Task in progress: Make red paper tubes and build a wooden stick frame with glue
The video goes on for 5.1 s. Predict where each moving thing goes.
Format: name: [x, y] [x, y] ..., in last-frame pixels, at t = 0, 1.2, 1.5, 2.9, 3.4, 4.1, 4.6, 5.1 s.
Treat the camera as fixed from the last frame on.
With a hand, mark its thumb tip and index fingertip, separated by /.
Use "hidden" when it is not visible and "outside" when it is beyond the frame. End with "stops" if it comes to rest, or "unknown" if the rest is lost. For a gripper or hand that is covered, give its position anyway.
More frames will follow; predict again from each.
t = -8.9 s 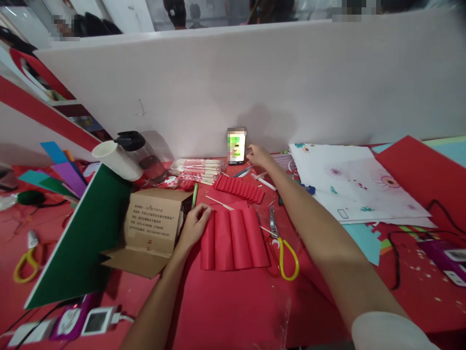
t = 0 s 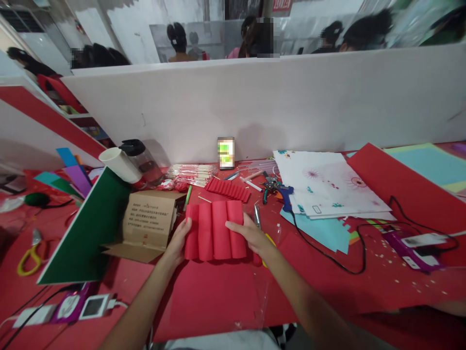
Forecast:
panel of red paper tubes: [216, 230] [216, 230] [218, 228] [223, 221] [211, 218] [213, 223] stops
left hand: [193, 218]/[199, 217] [187, 214]/[199, 214] [189, 214]/[195, 219] [203, 223]/[201, 209] [194, 217]/[187, 204] [196, 226]/[199, 216] [193, 225]/[195, 212] [205, 237]/[210, 219]
right hand: [226, 223]/[226, 211] [226, 220]/[228, 210] [227, 219]/[229, 210] [231, 212]/[233, 203] [230, 215]/[238, 195] [232, 218]/[229, 210] [256, 206]/[253, 196] [216, 247]/[211, 219]

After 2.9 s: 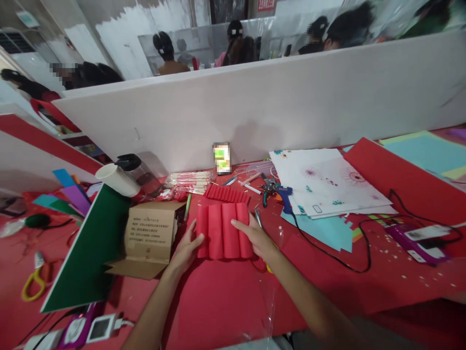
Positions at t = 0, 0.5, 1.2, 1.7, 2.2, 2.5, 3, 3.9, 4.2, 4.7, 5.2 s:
panel of red paper tubes: [224, 230] [212, 228] [214, 233] [215, 234] [215, 234] [215, 234] [211, 235] [224, 259] [224, 259] [228, 246] [225, 232]
left hand: [204, 233]/[201, 218] [195, 228]/[188, 214] [198, 236]/[201, 226] [194, 236]/[196, 222] [208, 247]/[211, 227] [214, 255]/[213, 229] [197, 248]/[209, 223] [196, 247]/[211, 236] [196, 246]/[213, 234] [194, 238]/[191, 219] [206, 240]/[203, 227]
right hand: [232, 220]/[233, 210] [231, 223]/[238, 201] [233, 225]/[229, 217] [256, 211]/[253, 201] [220, 256]/[213, 228] [218, 260]/[212, 225] [214, 265]/[208, 230] [233, 226]/[230, 218] [231, 233]/[229, 224] [236, 224]/[234, 219] [239, 219]/[236, 212]

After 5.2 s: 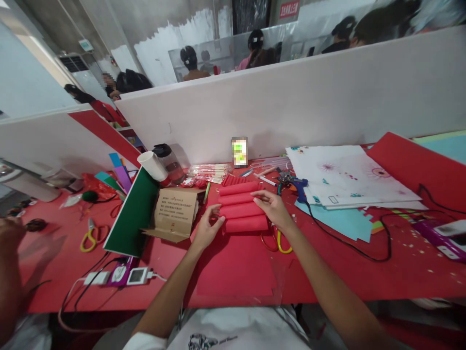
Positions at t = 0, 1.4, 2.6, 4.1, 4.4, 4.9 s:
panel of red paper tubes: [242, 207] [242, 190] [213, 171] [215, 179] stops
red paper sheet: [236, 254] [236, 254] [236, 254] [233, 235] [232, 233] [245, 220]
left hand: [223, 216]/[221, 206] [206, 205]/[206, 197] [216, 220]/[215, 206] [201, 205]/[204, 197] [206, 207]/[208, 199] [209, 207]/[203, 197]
right hand: [254, 200]/[251, 195] [259, 193]/[257, 185] [222, 179]/[223, 170] [233, 205]/[236, 187] [245, 208]/[244, 192] [256, 214]/[250, 200]

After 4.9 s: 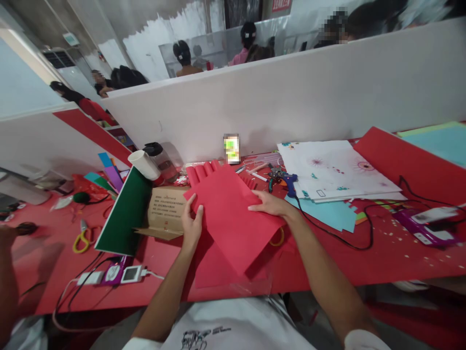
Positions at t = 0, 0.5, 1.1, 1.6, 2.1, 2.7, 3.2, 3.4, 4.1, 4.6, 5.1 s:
red paper sheet: [233, 216] [242, 233] [235, 237] [237, 238] [236, 236] [240, 238] [243, 237] [241, 248] [237, 230] [236, 229] [235, 242]
left hand: [200, 204]/[195, 195] [207, 209]/[207, 209] [210, 214]/[213, 213] [213, 217]/[221, 215] [216, 217]/[222, 217] [212, 221]/[223, 220] [212, 232]/[219, 224] [221, 227]/[220, 228] [231, 224]/[230, 215] [231, 227]/[229, 218] [232, 232]/[232, 220]
right hand: [247, 210]/[241, 196] [261, 220]/[253, 211] [248, 212]/[247, 214] [242, 215]/[236, 215] [234, 216]/[232, 217] [239, 217]/[232, 220] [251, 213]/[242, 217] [257, 211]/[241, 216] [254, 195]/[244, 183] unknown

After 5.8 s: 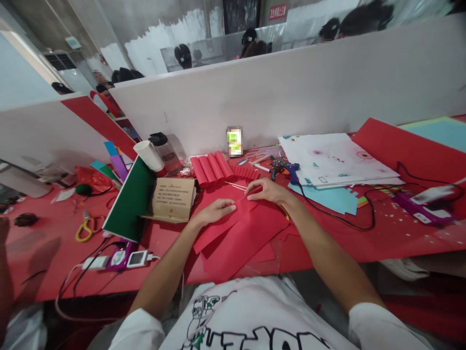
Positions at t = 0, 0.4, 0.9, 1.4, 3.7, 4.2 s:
red paper sheet: [241, 229] [250, 221] [256, 210] [246, 218] [230, 228] [230, 228]
plastic pack of wooden sticks: hidden hidden hidden hidden [213, 155] [207, 134]
left hand: [240, 209]/[234, 214] [235, 210]/[221, 215] [214, 205]/[215, 205] [217, 206]/[226, 201] [203, 163]/[204, 154] [193, 146]/[197, 136]
right hand: [247, 198]/[246, 195] [257, 192]/[255, 189] [265, 186]/[263, 186] [252, 189]/[251, 190] [214, 186]/[206, 180] [211, 182]/[205, 176]

